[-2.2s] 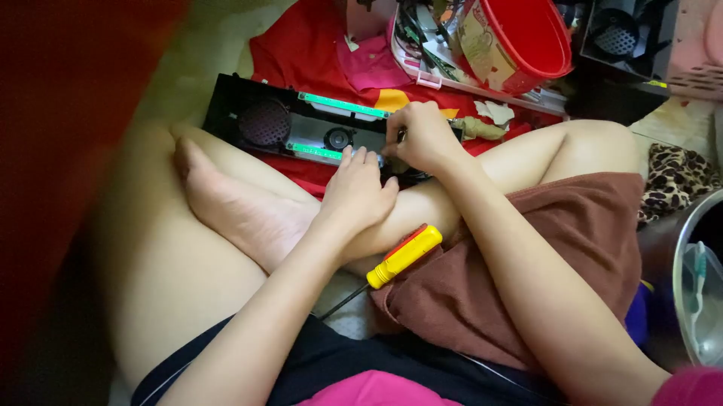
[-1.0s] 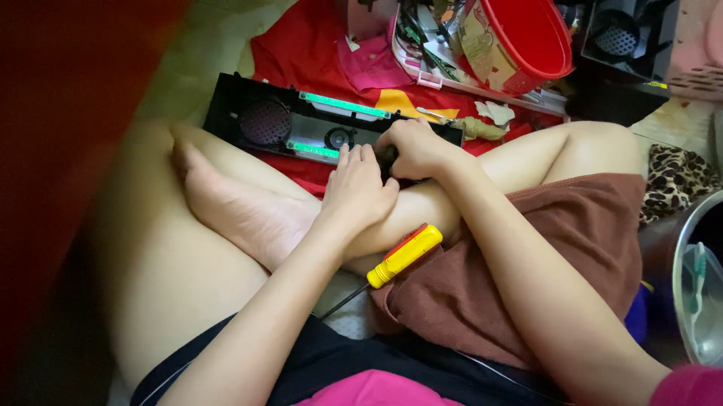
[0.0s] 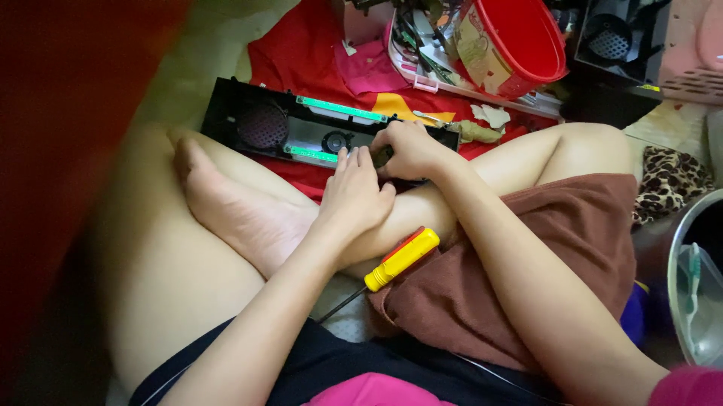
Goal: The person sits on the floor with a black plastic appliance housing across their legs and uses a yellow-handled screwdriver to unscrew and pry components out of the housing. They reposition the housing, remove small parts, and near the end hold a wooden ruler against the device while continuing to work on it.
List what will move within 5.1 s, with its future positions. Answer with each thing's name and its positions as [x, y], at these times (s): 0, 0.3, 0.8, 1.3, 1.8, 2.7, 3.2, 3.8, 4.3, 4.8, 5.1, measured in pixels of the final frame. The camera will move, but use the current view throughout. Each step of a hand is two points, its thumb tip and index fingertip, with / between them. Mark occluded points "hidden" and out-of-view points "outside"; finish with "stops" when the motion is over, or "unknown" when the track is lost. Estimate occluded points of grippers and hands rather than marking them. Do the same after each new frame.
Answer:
small dark sandpaper piece: [382, 156] [369, 138] [362, 135] [339, 141] hidden hidden hidden hidden hidden hidden hidden
left hand: [389, 186]/[363, 151] [390, 183]/[355, 143] [356, 147]/[355, 123] [326, 151]/[330, 149] [338, 150]/[343, 155] [327, 154]/[326, 152] [333, 127]/[339, 129] [322, 136]/[323, 142] [335, 134]/[340, 138] [310, 114]/[313, 123] [283, 105]/[287, 110]
right hand: [376, 176]/[374, 160] [366, 166]/[357, 141] [375, 149]/[357, 126] [378, 131]/[370, 114] [378, 134]/[370, 123] [378, 136]/[370, 127] stops

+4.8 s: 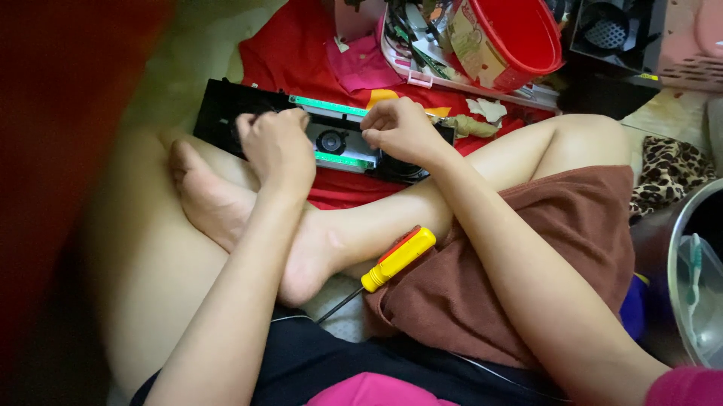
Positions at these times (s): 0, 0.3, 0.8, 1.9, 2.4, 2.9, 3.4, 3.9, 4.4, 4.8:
left hand: [302, 116]/[305, 124] [274, 108]/[278, 113] [260, 142]/[266, 136] [262, 141]/[270, 139] [266, 139]/[275, 137] [291, 128]/[289, 132] [299, 129]/[300, 135] [299, 130]/[297, 137] [285, 137]/[288, 139] [303, 133]/[298, 137]
right hand: [371, 138]/[363, 129] [370, 137]/[363, 129] [368, 138]/[361, 130] [383, 118]/[384, 115] [385, 149]/[389, 125] [392, 152]/[394, 121] stops

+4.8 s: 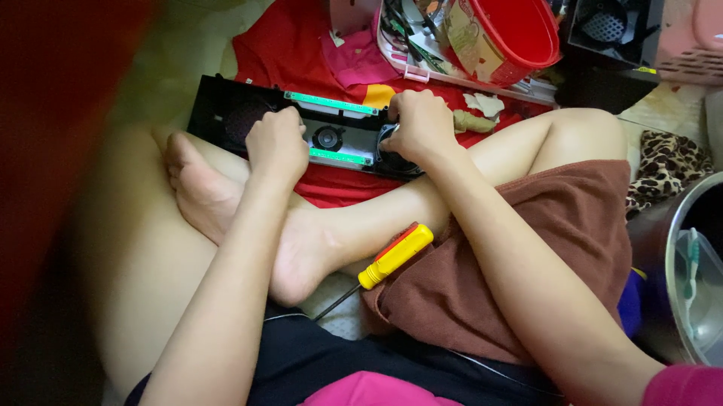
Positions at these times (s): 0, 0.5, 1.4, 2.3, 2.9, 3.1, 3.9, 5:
left hand: [300, 129]/[295, 133] [307, 123]/[304, 129] [305, 125]/[304, 132] [271, 119]/[272, 121] [267, 126]/[271, 121] [266, 132]/[274, 129] [270, 134]/[275, 134] [272, 135]/[275, 134]

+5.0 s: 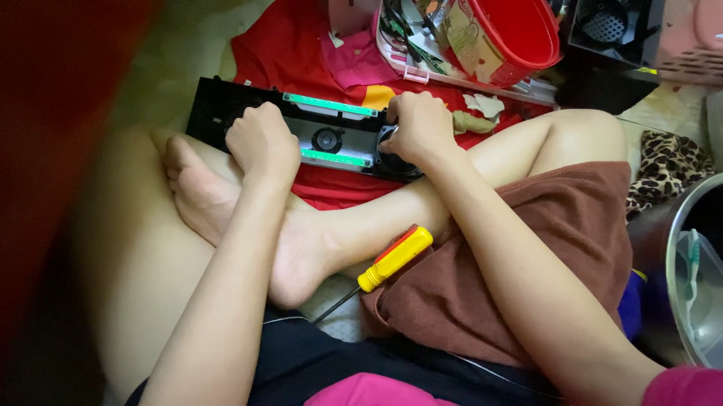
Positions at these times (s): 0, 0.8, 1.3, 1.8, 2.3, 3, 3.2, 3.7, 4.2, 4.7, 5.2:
small dark sandpaper piece: hidden hidden hidden hidden hidden hidden hidden hidden hidden [347, 151] [350, 123]
left hand: [271, 135]/[273, 134] [271, 133]/[274, 133] [273, 133]/[274, 131] [272, 132]/[274, 131] [272, 134]/[277, 133] [286, 128]/[283, 137] [288, 125]/[283, 135] [317, 129]/[315, 132] [338, 144]/[341, 147] [347, 141]/[349, 145] [340, 114]/[340, 120]
right hand: [390, 148]/[389, 120] [389, 148]/[388, 120] [389, 148]/[388, 121] [390, 149]/[390, 122] [388, 149]/[388, 119] [391, 150]/[390, 121] [390, 149]/[390, 121] [389, 148]/[389, 120] [388, 149]/[391, 122] [388, 148]/[393, 124] [353, 129]/[366, 127]

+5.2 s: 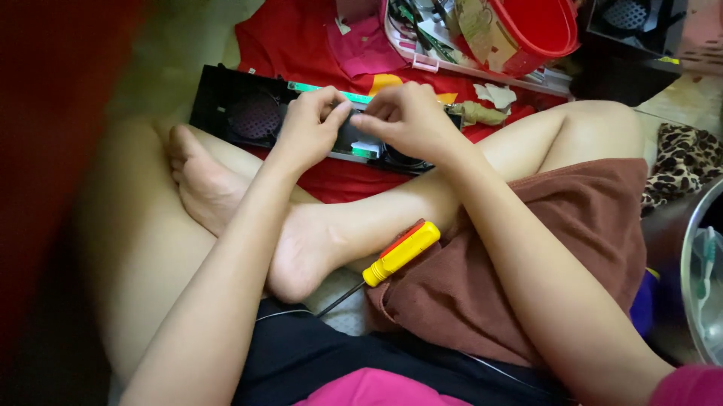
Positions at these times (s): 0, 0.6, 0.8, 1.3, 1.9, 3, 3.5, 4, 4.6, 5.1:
yellow-handled screwdriver: [393, 258] [393, 258] [393, 258] [393, 258] [397, 261] [439, 111] [428, 113] [406, 129] [415, 128] [385, 140]
small dark sandpaper piece: [355, 116] [441, 55] [409, 70] [401, 99] stops
left hand: [345, 110]/[345, 116] [339, 120]/[333, 124] [338, 123]/[332, 127] [336, 126]/[330, 130] [340, 132]/[337, 134] [368, 165]/[373, 159] [368, 164]/[373, 159] [379, 164]/[384, 146] [414, 152]/[404, 153] [396, 159]/[393, 120]
right hand: [358, 124]/[371, 122] [451, 64]/[449, 64] [428, 75]/[420, 78] [453, 78]/[453, 73] [420, 268]/[420, 236] [471, 75]/[492, 51] [456, 79]/[477, 51] [410, 122]/[426, 86] [398, 132]/[432, 119] [403, 160]/[387, 133]

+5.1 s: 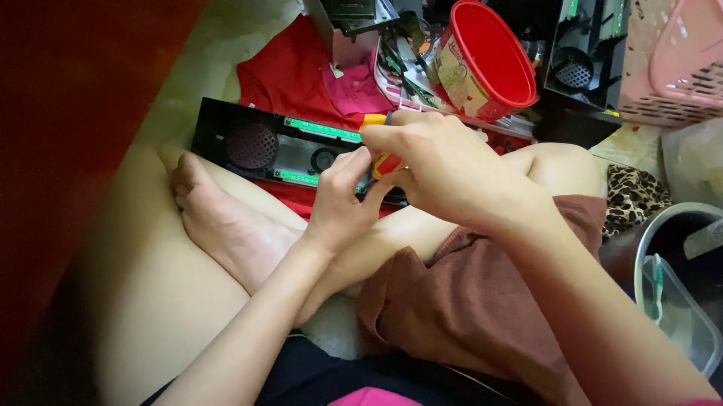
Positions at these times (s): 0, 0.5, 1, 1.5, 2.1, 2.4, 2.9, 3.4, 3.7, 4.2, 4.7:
yellow-handled screwdriver: [385, 166] [391, 157] [390, 170] [401, 159] [402, 169] [385, 180] [405, 160] [408, 160] [396, 170] [399, 171] [403, 172]
left hand: [388, 182]/[386, 146] [386, 179]/[376, 156] [388, 184]/[384, 156] [400, 183]/[389, 160] [398, 184]/[394, 164] [387, 192]/[390, 164] [398, 186]/[395, 158] [399, 184]/[394, 163] [404, 181]/[391, 164] [406, 183]/[395, 166] [407, 184]/[397, 168]
right hand: [398, 184]/[384, 159] [375, 163]/[396, 141] [409, 178]/[377, 170] [397, 175]/[419, 154] [387, 159]/[437, 154] [395, 188]/[387, 173] [389, 169]/[437, 161] [383, 163]/[435, 161] [403, 177]/[400, 161] [423, 183]/[396, 161] [416, 180]/[401, 169]

